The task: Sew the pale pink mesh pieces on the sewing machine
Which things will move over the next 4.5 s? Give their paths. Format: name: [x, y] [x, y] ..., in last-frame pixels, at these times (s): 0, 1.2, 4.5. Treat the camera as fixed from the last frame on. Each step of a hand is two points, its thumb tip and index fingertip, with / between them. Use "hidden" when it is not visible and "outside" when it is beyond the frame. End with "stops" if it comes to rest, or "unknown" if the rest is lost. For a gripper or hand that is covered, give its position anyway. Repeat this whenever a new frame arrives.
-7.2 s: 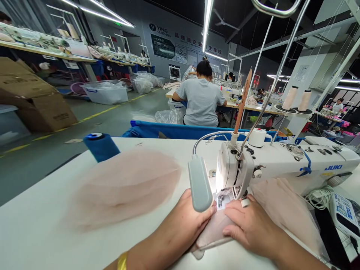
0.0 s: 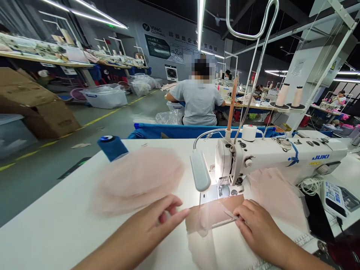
pale pink mesh piece: [213, 221] [220, 214] [219, 216]
right hand: [242, 220]/[237, 224] [221, 213]/[222, 212] [223, 213]/[219, 210]

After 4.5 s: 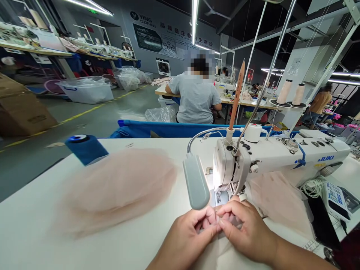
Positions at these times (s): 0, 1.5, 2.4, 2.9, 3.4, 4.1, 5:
pale pink mesh piece: [218, 227] [219, 228] [220, 227] [222, 227] [222, 230] [223, 222] [223, 216]
left hand: [219, 222]/[205, 234] [213, 222]/[208, 233] [220, 221]/[212, 226] [219, 218]/[214, 235] unknown
right hand: [223, 223]/[218, 220] [222, 220]/[222, 221] [225, 218]/[223, 224] [227, 216]/[226, 223] [227, 223]/[230, 228] [226, 209]/[223, 211] [230, 207]/[220, 207]

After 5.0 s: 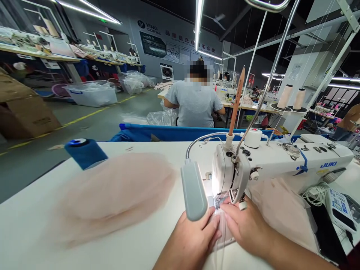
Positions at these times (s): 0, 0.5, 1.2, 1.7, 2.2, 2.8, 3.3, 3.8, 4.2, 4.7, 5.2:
pale pink mesh piece: [222, 224] [219, 228] [222, 213] [219, 232] [221, 231] [219, 228] [217, 218] [219, 228] [219, 226] [219, 224] [219, 216]
left hand: [213, 222]/[217, 224] [213, 258]/[217, 236] [211, 222]/[212, 225] [222, 227]/[216, 245] [211, 236]/[210, 255] [212, 219]/[211, 234] [212, 217]/[210, 229] [208, 235]/[208, 253] [211, 223]/[212, 238] [210, 227]/[213, 240] [207, 213]/[211, 221]
right hand: [230, 215]/[220, 215] [222, 261]/[221, 238] [234, 207]/[231, 219] [232, 229]/[233, 239] [221, 265]/[233, 247] [213, 257]/[220, 230] [226, 212]/[225, 222] [215, 258]/[226, 246] [215, 249]/[222, 233] [216, 242]/[226, 234] [220, 228]/[222, 216]

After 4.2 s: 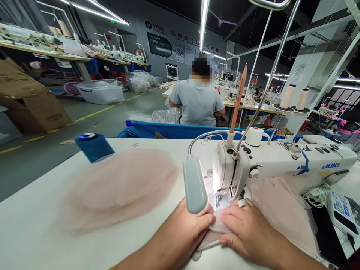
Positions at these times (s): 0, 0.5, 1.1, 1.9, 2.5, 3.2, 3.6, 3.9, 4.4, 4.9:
pale pink mesh piece: [218, 223] [219, 222] [218, 214] [216, 225] [220, 226] [221, 223] [219, 226] [218, 222] stops
left hand: [211, 219]/[211, 234] [210, 223]/[212, 236] [207, 210]/[211, 218] [212, 245]/[210, 251] [207, 230]/[213, 242] [210, 215]/[219, 220] [206, 249]/[218, 230] [219, 218]/[214, 230] [208, 241]/[215, 253] [206, 224]/[209, 242]
right hand: [215, 245]/[222, 231] [216, 239]/[226, 232] [219, 226]/[222, 214] [224, 231]/[218, 231] [235, 227]/[230, 232] [235, 217]/[225, 210] [224, 232]/[226, 237] [224, 218]/[225, 229] [223, 242]/[228, 243] [226, 227]/[221, 228]

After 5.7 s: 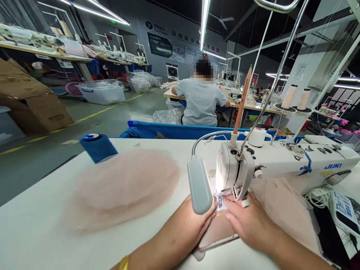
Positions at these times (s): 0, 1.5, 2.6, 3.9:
pale pink mesh piece: [221, 212] [218, 227] [220, 227] [221, 229]
left hand: [213, 209]/[222, 210] [211, 230]/[213, 225] [211, 223]/[221, 219] [214, 223]/[216, 231]
right hand: [230, 214]/[220, 204] [226, 225]/[227, 229] [226, 226]/[227, 235] [228, 223]/[226, 232]

